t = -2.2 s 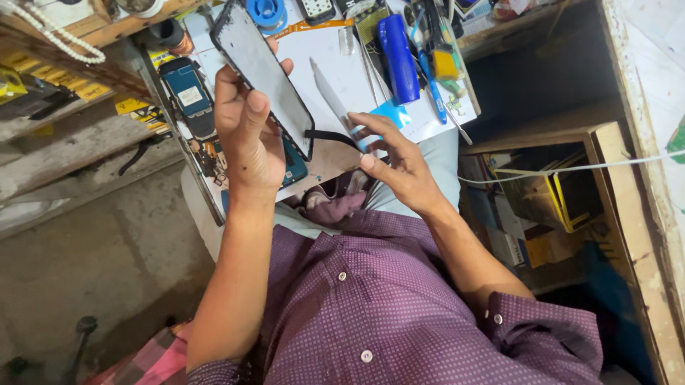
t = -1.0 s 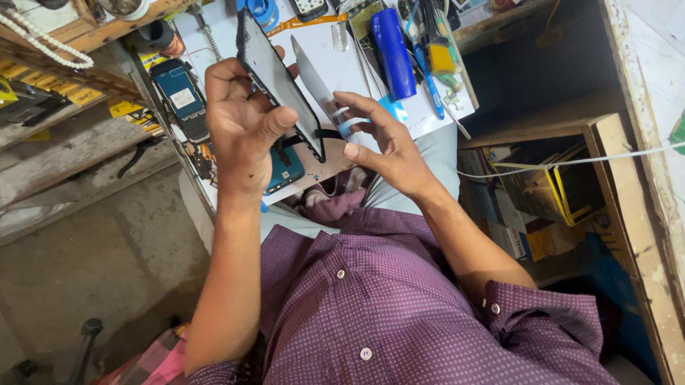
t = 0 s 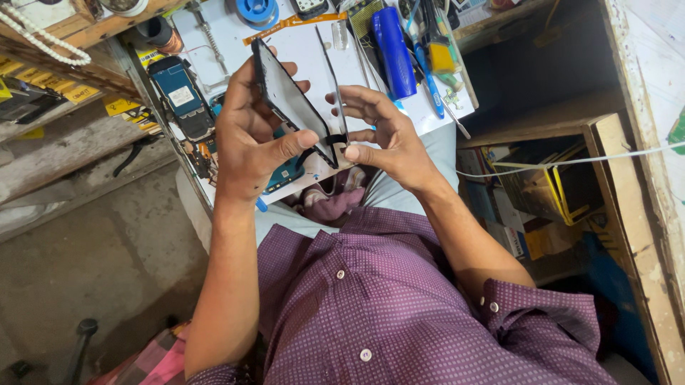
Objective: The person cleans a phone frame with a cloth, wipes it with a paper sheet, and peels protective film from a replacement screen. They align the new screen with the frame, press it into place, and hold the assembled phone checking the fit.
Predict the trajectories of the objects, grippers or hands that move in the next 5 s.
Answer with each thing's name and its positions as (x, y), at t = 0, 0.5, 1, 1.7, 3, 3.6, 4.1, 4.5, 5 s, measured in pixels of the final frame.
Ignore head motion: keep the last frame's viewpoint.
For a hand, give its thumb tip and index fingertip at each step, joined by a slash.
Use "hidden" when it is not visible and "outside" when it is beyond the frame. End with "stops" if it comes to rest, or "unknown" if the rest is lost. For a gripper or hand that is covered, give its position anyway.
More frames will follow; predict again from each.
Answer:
black phone frame: (293, 102) (294, 104) (298, 103) (286, 104) (299, 123) (304, 128) (305, 103) (299, 102) (297, 108)
replacement phone screen: (333, 86) (352, 86) (332, 86) (313, 80) (364, 103) (349, 104) (329, 96) (313, 93) (309, 101)
left hand: (314, 138)/(270, 55) (317, 148)/(271, 63) (320, 147)/(273, 63) (302, 140)/(260, 61) (332, 185)/(269, 83) (334, 192)/(274, 82) (334, 155)/(284, 65) (322, 136)/(281, 56) (315, 133)/(286, 62)
right hand: (345, 154)/(344, 91) (352, 153)/(355, 82) (341, 156)/(341, 84) (331, 154)/(326, 81) (357, 177)/(355, 88) (354, 179)/(349, 93) (345, 172)/(336, 97) (337, 168)/(326, 100) (336, 170)/(322, 107)

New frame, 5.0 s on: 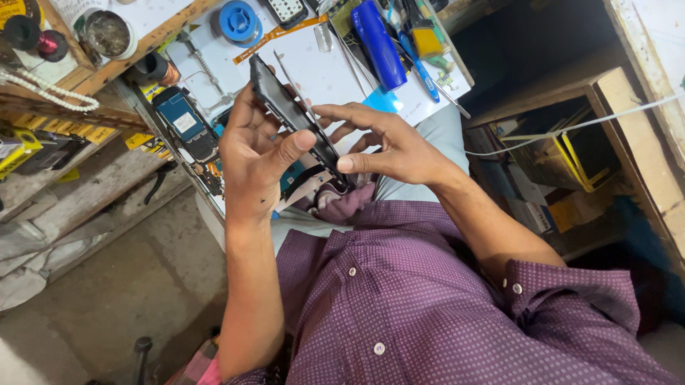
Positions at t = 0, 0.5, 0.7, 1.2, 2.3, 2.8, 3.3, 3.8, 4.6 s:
black phone frame: (291, 115) (287, 115) (286, 116) (285, 117) (295, 129) (304, 148) (312, 155) (315, 160) (297, 165)
replacement phone screen: (303, 107) (295, 103) (293, 104) (309, 97) (401, 67) (406, 72) (397, 78) (387, 97) (402, 111)
left hand: (310, 138)/(275, 73) (308, 137)/(274, 77) (306, 137)/(272, 79) (297, 138)/(264, 73) (335, 170)/(255, 89) (352, 187)/(268, 108) (356, 194)/(280, 120) (362, 203)/(284, 130) (343, 212)/(264, 124)
right hand: (338, 170)/(317, 111) (333, 171)/(315, 113) (331, 170)/(311, 112) (338, 165)/(322, 104) (373, 127)/(378, 94) (364, 133)/(378, 100) (360, 137)/(365, 118) (357, 144)/(369, 144) (366, 175)/(356, 83)

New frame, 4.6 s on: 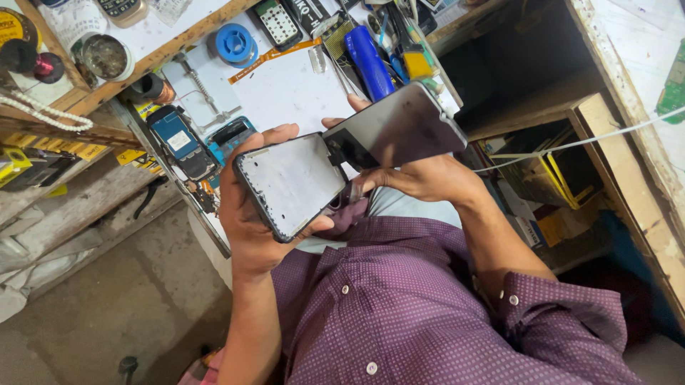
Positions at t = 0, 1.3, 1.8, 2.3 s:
black phone frame: (291, 184) (314, 185) (320, 183) (328, 184)
replacement phone screen: (394, 130) (383, 159) (376, 160) (373, 158)
left hand: (337, 229)/(258, 144) (349, 233)/(289, 139) (355, 226)/(300, 134) (359, 227)/(315, 138)
right hand: (359, 192)/(350, 103) (366, 226)/(349, 99) (359, 221)/(341, 119) (358, 217)/(343, 126)

